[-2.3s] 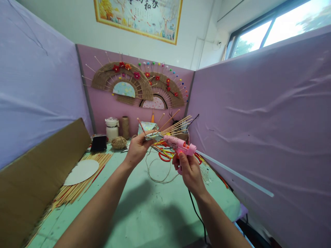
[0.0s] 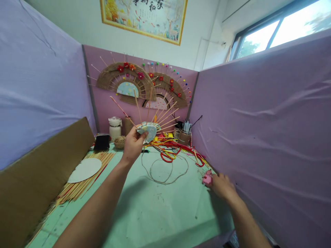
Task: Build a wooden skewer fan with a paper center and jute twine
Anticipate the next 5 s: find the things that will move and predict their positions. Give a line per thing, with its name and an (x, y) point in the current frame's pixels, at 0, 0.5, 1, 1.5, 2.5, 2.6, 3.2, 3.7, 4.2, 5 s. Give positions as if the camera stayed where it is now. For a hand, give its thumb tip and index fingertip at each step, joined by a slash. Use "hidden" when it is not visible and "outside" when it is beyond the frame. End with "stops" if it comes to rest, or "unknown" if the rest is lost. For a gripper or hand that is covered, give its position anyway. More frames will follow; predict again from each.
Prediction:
skewer fan with semicircular paper center: (148, 130) (152, 135) (154, 135) (153, 135) (153, 134) (153, 134) (149, 132) stops
left hand: (149, 132)/(146, 126) (155, 136)/(157, 129) (156, 138)/(157, 132) (155, 136)/(154, 131) (155, 135)/(153, 130) (154, 134)/(151, 128) (150, 131)/(147, 127) (152, 133)/(150, 127) (152, 134)/(151, 128) (152, 137)/(153, 129)
right hand: (208, 181)/(209, 176) (155, 147)/(155, 149) (166, 127)/(166, 130) (165, 128)/(166, 134) (163, 132)/(165, 138) (163, 133)/(163, 140) (156, 137)/(155, 128) (152, 137)/(149, 128) (155, 137)/(154, 126) (151, 140)/(148, 129)

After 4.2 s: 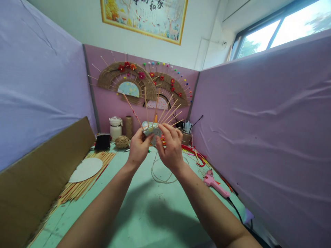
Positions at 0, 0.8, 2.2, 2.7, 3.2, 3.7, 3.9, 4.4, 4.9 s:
skewer fan with semicircular paper center: (152, 132) (151, 132) (144, 142) (142, 154) (150, 156) stops
strand of jute twine: (161, 174) (161, 174) (162, 171) (169, 167) (174, 168) (176, 170) (177, 171) (176, 172) (186, 175)
left hand: (154, 134)/(153, 128) (154, 136)/(155, 129) (145, 142)/(143, 135) (140, 157)/(137, 153) (147, 160)/(144, 153) (150, 163)/(147, 157) (151, 162)/(147, 155) (152, 161)/(149, 156) (149, 160)/(148, 155)
right hand: (157, 136)/(156, 125) (153, 139)/(150, 128) (172, 166)/(173, 159) (158, 177)/(155, 173) (160, 172)/(163, 164) (160, 171)/(157, 174) (155, 176)/(153, 180) (153, 182)/(149, 186) (198, 171)/(195, 173)

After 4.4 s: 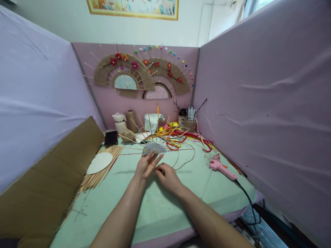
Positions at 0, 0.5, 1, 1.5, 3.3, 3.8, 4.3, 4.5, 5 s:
skewer fan with semicircular paper center: (154, 147) (154, 147) (138, 143) (141, 143) (156, 147) (155, 147) (154, 147) (153, 146) (157, 150)
pink hot glue gun: (219, 166) (219, 166) (218, 164) (217, 163) (159, 170) (160, 179) (176, 176) (186, 166) (190, 158)
strand of jute twine: (177, 160) (181, 162) (171, 172) stops
left hand: (154, 151)/(151, 147) (152, 151)/(151, 146) (136, 147)/(134, 139) (138, 148)/(138, 140) (154, 149)/(156, 145) (152, 146)/(157, 146) (152, 147)/(154, 148) (151, 148)/(152, 148) (156, 153)/(155, 153)
right hand: (157, 170)/(154, 174) (200, 157)/(197, 159) (216, 168)/(220, 165) (216, 165)/(219, 167) (161, 178)/(153, 174) (160, 185)/(154, 183) (174, 184)/(165, 177) (186, 174)/(175, 169) (193, 163)/(181, 165)

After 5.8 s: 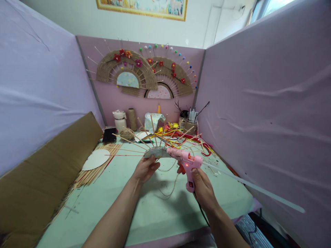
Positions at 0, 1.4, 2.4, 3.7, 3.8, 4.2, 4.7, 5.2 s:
skewer fan with semicircular paper center: (156, 152) (157, 151) (156, 151) (154, 149) (154, 149) (153, 149) (152, 148) (148, 145)
left hand: (156, 155)/(154, 155) (156, 155)/(155, 154) (154, 153)/(152, 154) (151, 152)/(150, 150) (150, 151)/(150, 151) (149, 151)/(149, 151) (149, 150)/(149, 151) (144, 146)/(144, 146)
right hand: (192, 168)/(180, 170) (193, 167)/(181, 172) (194, 166)/(183, 172) (194, 166)/(183, 171) (194, 166)/(183, 171) (194, 166)/(184, 172) (194, 167)/(184, 173) (196, 163)/(188, 170)

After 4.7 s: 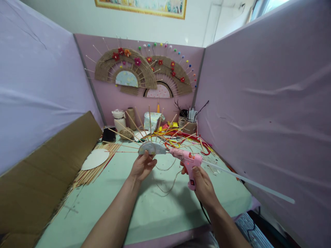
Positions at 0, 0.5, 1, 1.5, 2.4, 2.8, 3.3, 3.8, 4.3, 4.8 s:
skewer fan with semicircular paper center: (152, 147) (147, 144) (146, 144) (149, 145) (149, 145) (148, 145) (148, 144) (146, 144) (145, 143) (150, 147)
pink hot glue gun: (190, 160) (192, 160) (207, 167) (210, 170) stops
strand of jute twine: (168, 173) (168, 173) (168, 173) (163, 172) (169, 165) (168, 166) (169, 166) (169, 167) (164, 170) (165, 177)
left hand: (148, 150)/(148, 150) (143, 145)/(143, 145) (143, 146)/(142, 145) (147, 148)/(145, 147) (147, 147)/(145, 146) (146, 146)/(144, 145) (145, 146)/(144, 146) (143, 145)/(142, 145) (144, 145)/(141, 144) (153, 149)/(150, 145)
right hand: (193, 166)/(183, 172) (195, 162)/(188, 169) (209, 172)/(212, 167) (152, 154)/(153, 154) (165, 139)/(167, 146) (164, 141)/(165, 147) (162, 142)/(164, 150) (161, 144)/(161, 151) (165, 147)/(163, 142) (157, 153)/(158, 140)

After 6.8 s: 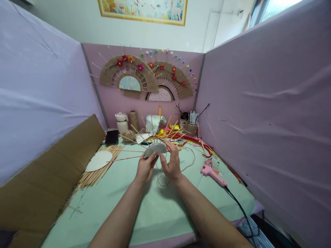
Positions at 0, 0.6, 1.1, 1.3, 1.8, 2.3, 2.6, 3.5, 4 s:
skewer fan with semicircular paper center: (155, 148) (147, 145) (146, 144) (146, 144) (148, 145) (152, 148) (155, 148) (149, 145) (148, 145)
pink hot glue gun: (210, 172) (210, 172) (210, 172) (210, 172) (210, 172) (210, 172) (210, 172) (211, 170) (206, 163)
strand of jute twine: (163, 178) (165, 171) (167, 170) (168, 170) (171, 169) (174, 164) (176, 164) (171, 168) (171, 168)
left hand: (156, 151)/(153, 148) (146, 148)/(143, 145) (143, 149)/(143, 143) (144, 149)/(144, 143) (146, 150)/(144, 143) (154, 153)/(153, 149) (154, 151)/(160, 152) (146, 151)/(156, 146) (146, 150)/(154, 148)
right hand: (162, 155)/(165, 143) (167, 148)/(167, 148) (174, 158)/(174, 157) (174, 163)/(174, 164) (189, 162)/(193, 148) (165, 171)/(162, 170) (158, 175)/(157, 185) (210, 176)/(214, 172) (206, 168)/(203, 166)

